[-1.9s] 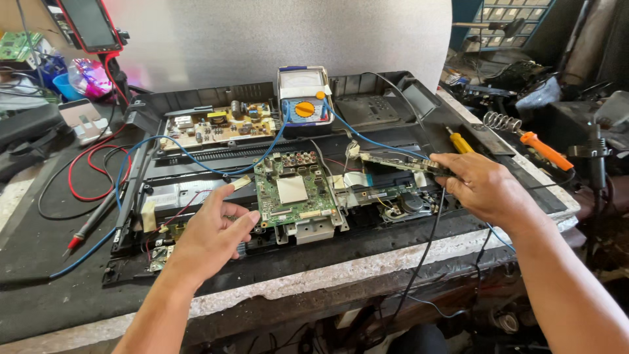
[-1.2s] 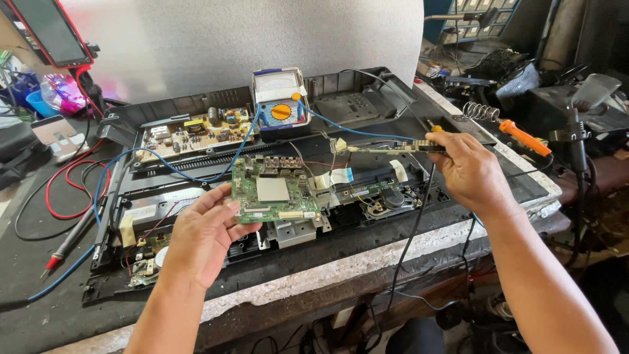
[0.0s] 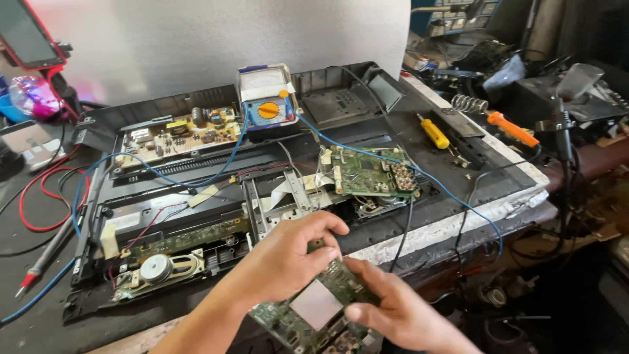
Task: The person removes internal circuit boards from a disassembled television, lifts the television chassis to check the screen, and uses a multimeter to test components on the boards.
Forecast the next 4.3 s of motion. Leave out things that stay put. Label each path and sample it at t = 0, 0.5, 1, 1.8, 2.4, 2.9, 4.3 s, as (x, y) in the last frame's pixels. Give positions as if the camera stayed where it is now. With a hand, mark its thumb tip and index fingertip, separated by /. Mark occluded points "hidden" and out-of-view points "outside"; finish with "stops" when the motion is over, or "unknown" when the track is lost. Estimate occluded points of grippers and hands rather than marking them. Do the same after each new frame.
green circuit board with grey square heatsink: (318, 309) (430, 268) (417, 241) (452, 216) (449, 250) (398, 329) (395, 325)
green circuit board with black chip: (371, 172) (386, 172) (386, 174) (385, 157) (337, 225) (344, 220) (348, 213)
left hand: (335, 249)/(345, 235) (367, 166)/(358, 163) (394, 172)/(400, 153) (354, 184)/(397, 153) (311, 282)/(349, 271) (331, 281)/(337, 277) (314, 175)/(317, 174)
right hand: (347, 310)/(338, 262) (455, 268)/(440, 246) (437, 250)/(435, 235) (481, 224)/(477, 209) (478, 250)/(461, 229) (423, 320)/(415, 315) (385, 245)/(370, 226)

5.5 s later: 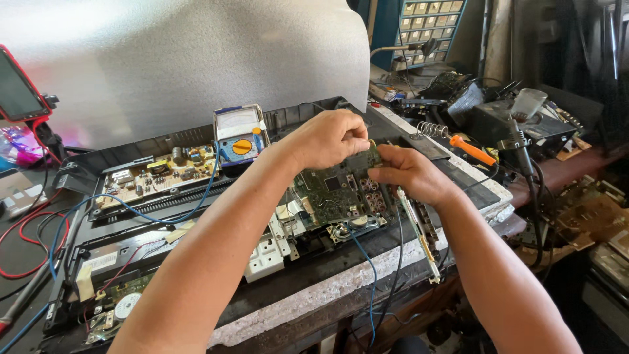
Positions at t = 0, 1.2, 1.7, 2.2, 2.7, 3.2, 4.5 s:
green circuit board with grey square heatsink: (419, 232) (429, 253) (432, 228) (424, 232) (481, 249) (500, 286) (467, 228)
green circuit board with black chip: (341, 187) (357, 194) (353, 183) (354, 185) (386, 217) (396, 247) (424, 179)
wire harness with white connector: hidden hidden (319, 198) (318, 198) (302, 193) hidden hidden
left hand: (366, 146)/(361, 146) (309, 151)/(311, 159) (320, 200)/(312, 202) (318, 199)/(309, 200) (305, 195)/(293, 205) (340, 227)/(341, 207) (280, 254)/(297, 249)
right hand: (372, 172)/(376, 171) (401, 185)/(402, 183) (398, 169)/(395, 163) (399, 171)/(396, 169) (428, 199)/(413, 191) (437, 228)/(430, 225) (462, 178)/(473, 187)

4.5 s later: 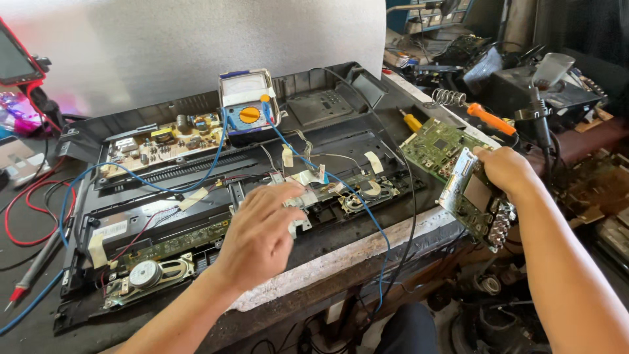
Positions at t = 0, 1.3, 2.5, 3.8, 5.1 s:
green circuit board with grey square heatsink: (477, 200) (427, 149) (396, 116) (422, 70) (363, 125)
green circuit board with black chip: (438, 148) (470, 161) stops
wire harness with white connector: hidden hidden (325, 104) (324, 120) (320, 142)
left hand: (290, 223)/(307, 218) (314, 150)/(320, 158) (331, 115)/(328, 123) (324, 122)/(323, 135) (314, 141)/(312, 151)
right hand: (475, 148)/(486, 157) (474, 78)/(450, 109) (392, 92)/(402, 77) (446, 71)/(461, 62) (378, 107)/(391, 97)

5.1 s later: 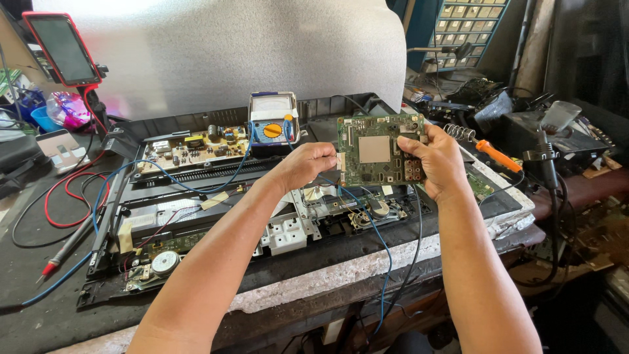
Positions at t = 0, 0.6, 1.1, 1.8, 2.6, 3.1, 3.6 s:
green circuit board with grey square heatsink: (380, 150) (377, 155) (382, 156) (392, 144) (402, 132) (406, 130) (416, 131)
wire harness with white connector: (339, 162) (338, 166) (340, 166) (346, 157) (361, 118) (362, 122) (372, 134)
left hand: (334, 161)/(331, 169) (334, 165)/(332, 172) (339, 169)/(337, 172) (337, 154)/(341, 148) (282, 191)/(281, 184) (296, 181)/(295, 171) (334, 207)/(334, 194)
right hand: (396, 135)/(407, 128) (392, 141)/(402, 136) (397, 146)/(411, 139) (404, 136)/(432, 126) (431, 131)/(434, 130) (436, 128)/(440, 123) (448, 121)/(452, 120)

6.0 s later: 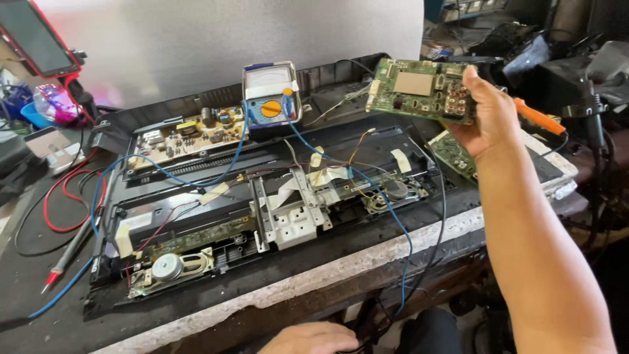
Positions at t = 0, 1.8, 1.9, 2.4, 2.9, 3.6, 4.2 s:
green circuit board with grey square heatsink: (421, 89) (428, 66) (422, 73) (425, 84) (414, 118) (411, 134) (422, 114)
wire harness with white connector: (372, 89) (377, 91) (373, 95) (375, 96) (373, 109) (364, 123) (378, 104)
right hand: (466, 68)/(465, 80) (479, 40)/(473, 36) (473, 45)/(473, 43) (474, 64)/(475, 64) (459, 125)/(458, 120) (462, 142)/(461, 140) (471, 123)/(466, 127)

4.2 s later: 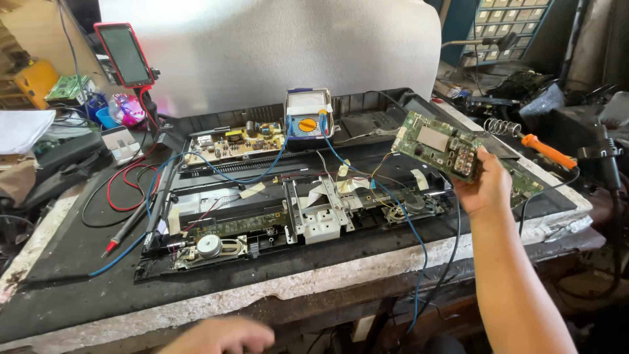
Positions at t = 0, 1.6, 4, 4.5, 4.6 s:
green circuit board with grey square heatsink: (438, 145) (434, 163) (379, 202) stops
blue analog multimeter with orange dial: (308, 118) (146, 55) hidden (117, 243) (117, 243)
wire harness with white connector: (400, 134) (397, 154) hidden hidden hidden
right hand: (481, 154)/(478, 158) (469, 165)/(467, 169) (409, 294)/(404, 294) outside outside

